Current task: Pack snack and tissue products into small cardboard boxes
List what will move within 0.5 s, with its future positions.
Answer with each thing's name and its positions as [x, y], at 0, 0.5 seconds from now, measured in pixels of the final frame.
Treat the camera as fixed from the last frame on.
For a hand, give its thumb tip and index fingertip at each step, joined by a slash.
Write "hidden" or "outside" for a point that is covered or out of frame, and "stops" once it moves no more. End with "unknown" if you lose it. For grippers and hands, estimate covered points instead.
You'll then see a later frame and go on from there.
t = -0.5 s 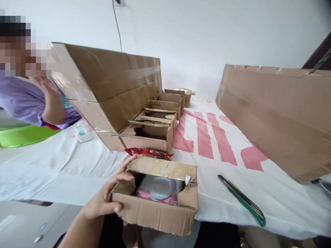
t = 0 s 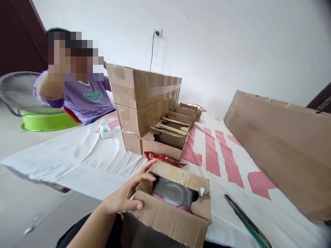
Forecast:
small cardboard box: [173, 203] [177, 219]
pink wet wipes pack: [172, 194] [181, 205]
left hand: [142, 206]/[154, 179] [177, 191]/[182, 187]

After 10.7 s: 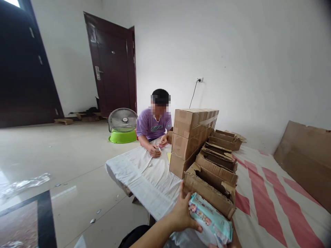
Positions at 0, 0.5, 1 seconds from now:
pink wet wipes pack: [210, 218] [215, 214] [207, 211]
left hand: [203, 237]/[195, 192] [210, 225]/[199, 190] [200, 200]/[193, 192]

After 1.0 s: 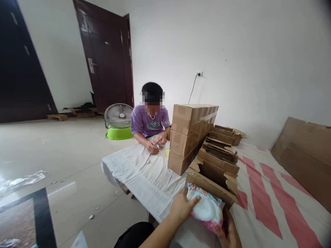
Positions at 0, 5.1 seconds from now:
left hand: [198, 197]/[191, 188] [201, 188]/[195, 187]

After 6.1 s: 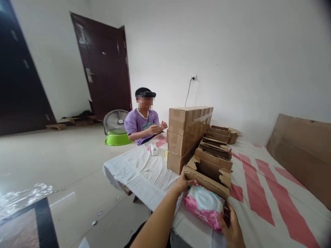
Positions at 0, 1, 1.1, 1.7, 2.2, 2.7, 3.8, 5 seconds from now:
pink wet wipes pack: [205, 205] [202, 198] stops
green utility knife: hidden outside outside outside outside outside outside [222, 181]
left hand: [198, 181]/[190, 170] [195, 178]/[188, 170] [195, 182]/[187, 170] [193, 185]/[185, 174] [188, 163]/[188, 159] [190, 162]/[190, 157] [191, 160]/[191, 164] [198, 173]/[200, 165]
right hand: [218, 212]/[225, 200] [211, 212]/[224, 194] [214, 213]/[226, 194] [215, 203]/[226, 194] [220, 198]/[232, 188] [218, 183]/[218, 171] outside [227, 185]/[222, 179]

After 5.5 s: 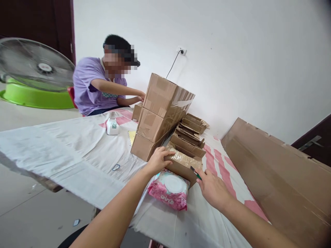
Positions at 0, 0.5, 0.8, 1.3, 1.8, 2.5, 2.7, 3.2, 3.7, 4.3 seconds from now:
green utility knife: [198, 175] [197, 175] [196, 173] [200, 167] [201, 176] [198, 173] [207, 178] [213, 174] [199, 173] [208, 188]
right hand: [200, 178]/[195, 171] [200, 178]/[196, 171] [198, 176]/[194, 169] [200, 169]/[197, 163] [202, 179]/[197, 172] [201, 178]/[197, 169] [205, 180]/[197, 169] [208, 177]/[197, 167] [200, 176]/[196, 167] [202, 171]/[196, 169]

